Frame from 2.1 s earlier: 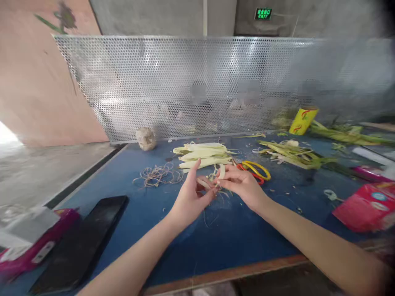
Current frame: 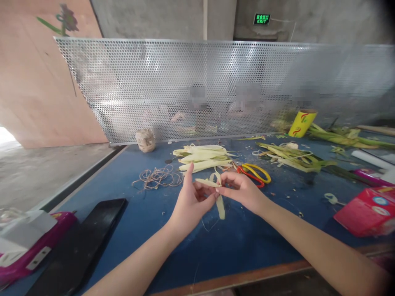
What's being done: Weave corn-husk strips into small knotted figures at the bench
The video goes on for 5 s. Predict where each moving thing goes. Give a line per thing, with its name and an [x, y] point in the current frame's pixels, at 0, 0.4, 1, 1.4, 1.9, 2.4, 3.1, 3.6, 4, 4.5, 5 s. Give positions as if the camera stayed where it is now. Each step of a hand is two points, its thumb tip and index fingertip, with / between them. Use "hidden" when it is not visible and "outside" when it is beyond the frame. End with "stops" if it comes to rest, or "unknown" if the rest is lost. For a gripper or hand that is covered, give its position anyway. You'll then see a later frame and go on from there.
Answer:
knotted corn-husk figure: [217, 187] [218, 185] [216, 187] [212, 188] [211, 186] [212, 183] [214, 185] [214, 184] [211, 183] [212, 185] [208, 182]
left hand: [219, 192]/[191, 163] [222, 197]/[191, 165] [221, 192]/[194, 161] [217, 187]/[197, 164] [217, 188]/[197, 166] [213, 185]/[194, 161] [214, 186]/[200, 164] [218, 193]/[202, 166] [216, 189]/[200, 164] [213, 185]/[201, 167] [206, 178]/[193, 164]
right hand: [216, 189]/[219, 190] [217, 186]/[218, 188] [219, 186]/[214, 182] [220, 193]/[215, 186] [217, 202]/[211, 205] [218, 185]/[218, 187] [216, 185]/[219, 186] [217, 183]/[219, 184] [219, 187]/[216, 187] [221, 189]/[217, 184] [220, 188]/[218, 189]

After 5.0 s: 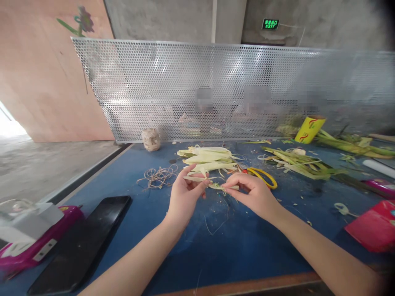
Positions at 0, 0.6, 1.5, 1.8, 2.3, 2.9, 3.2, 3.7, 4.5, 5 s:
knotted corn-husk figure: [214, 184] [220, 186] [220, 187] [218, 187] [219, 188] [220, 187] [219, 186] [219, 186] [220, 189] [221, 192]
left hand: [213, 180]/[199, 165] [219, 185]/[208, 169] [224, 190]/[213, 170] [222, 190]/[210, 175] [226, 194]/[214, 176] [225, 191]/[213, 173] [223, 189]/[213, 174] [225, 191]/[213, 175] [227, 198]/[216, 176] [226, 201]/[216, 173]

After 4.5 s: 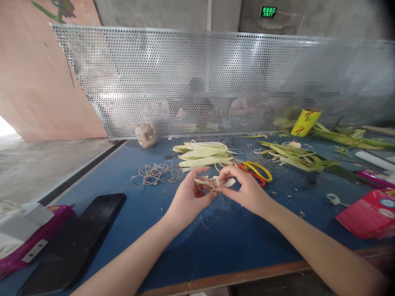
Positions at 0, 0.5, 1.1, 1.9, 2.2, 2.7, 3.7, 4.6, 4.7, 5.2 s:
knotted corn-husk figure: [215, 184] [215, 187] [214, 184] [213, 189] [213, 187] [217, 195] [218, 195] [218, 193] stops
left hand: [221, 193]/[211, 171] [220, 196]/[211, 168] [217, 189]/[191, 161] [220, 196]/[198, 162] [220, 187]/[196, 161] [226, 196]/[207, 169] [218, 195]/[215, 178] [223, 203]/[218, 177] stops
right hand: [219, 187]/[221, 184] [220, 191]/[219, 187] [221, 189]/[215, 179] [225, 200]/[214, 176] [228, 187]/[219, 166] [221, 195]/[216, 196] [221, 199]/[212, 194] [223, 194]/[217, 195] [224, 195]/[217, 196] [224, 193]/[224, 195]

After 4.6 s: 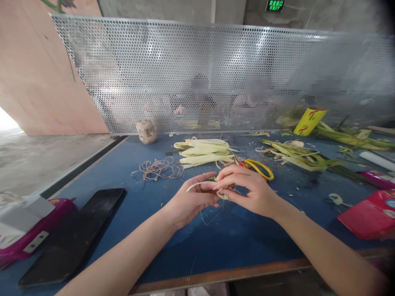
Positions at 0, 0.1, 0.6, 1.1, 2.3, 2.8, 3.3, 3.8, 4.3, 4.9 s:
knotted corn-husk figure: [218, 190] [218, 190] [220, 188] [220, 187] [220, 181] [220, 185] [222, 186] [222, 173] [221, 185] [222, 196]
left hand: [224, 200]/[219, 173] [224, 198]/[219, 174] [225, 199]/[219, 173] [225, 197]/[218, 172] [222, 191]/[202, 164] [226, 197]/[199, 165] [229, 200]/[212, 169] [214, 175]/[196, 157] [224, 186]/[201, 162] [231, 197]/[213, 168]
right hand: [224, 191]/[217, 191] [224, 191]/[217, 192] [225, 190]/[225, 192] [223, 191]/[220, 185] [225, 177]/[225, 181] [223, 170]/[225, 177] [225, 167]/[226, 175] [234, 160]/[232, 169] [224, 175]/[222, 178] [221, 184]/[219, 189]

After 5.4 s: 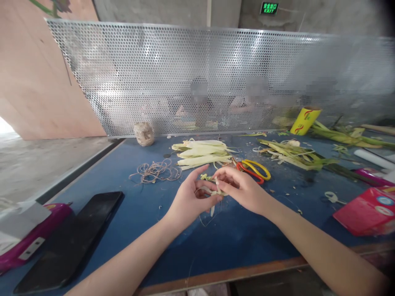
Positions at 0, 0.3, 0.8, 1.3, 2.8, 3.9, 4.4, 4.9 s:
knotted corn-husk figure: [216, 192] [213, 188] [213, 186] [219, 192] [214, 179] [214, 185] stops
left hand: [225, 197]/[209, 167] [220, 191]/[204, 163] [218, 189]/[204, 162] [219, 197]/[211, 167] [221, 190]/[197, 165] [219, 190]/[200, 156] [218, 187]/[197, 156] [213, 185]/[186, 151]
right hand: [216, 183]/[214, 181] [219, 187]/[217, 181] [226, 199]/[213, 181] [218, 207]/[210, 198] [216, 183]/[216, 185] [218, 188]/[209, 167] [219, 185]/[217, 188] [222, 182]/[222, 186]

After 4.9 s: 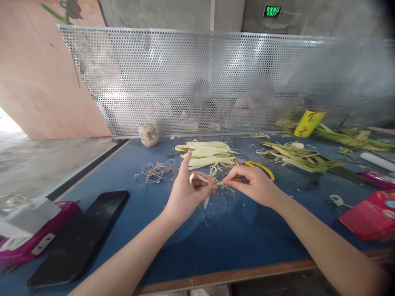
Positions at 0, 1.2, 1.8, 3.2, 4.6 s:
knotted corn-husk figure: [215, 184] [220, 188] [215, 185] [221, 185] [222, 177]
left hand: [218, 185]/[191, 152] [226, 194]/[207, 162] [220, 188]/[202, 158] [216, 181]/[205, 161] [223, 194]/[199, 162]
right hand: [226, 183]/[226, 186] [224, 179]/[226, 180] [221, 194]/[225, 197] [221, 183]/[224, 191] [223, 178]/[227, 181]

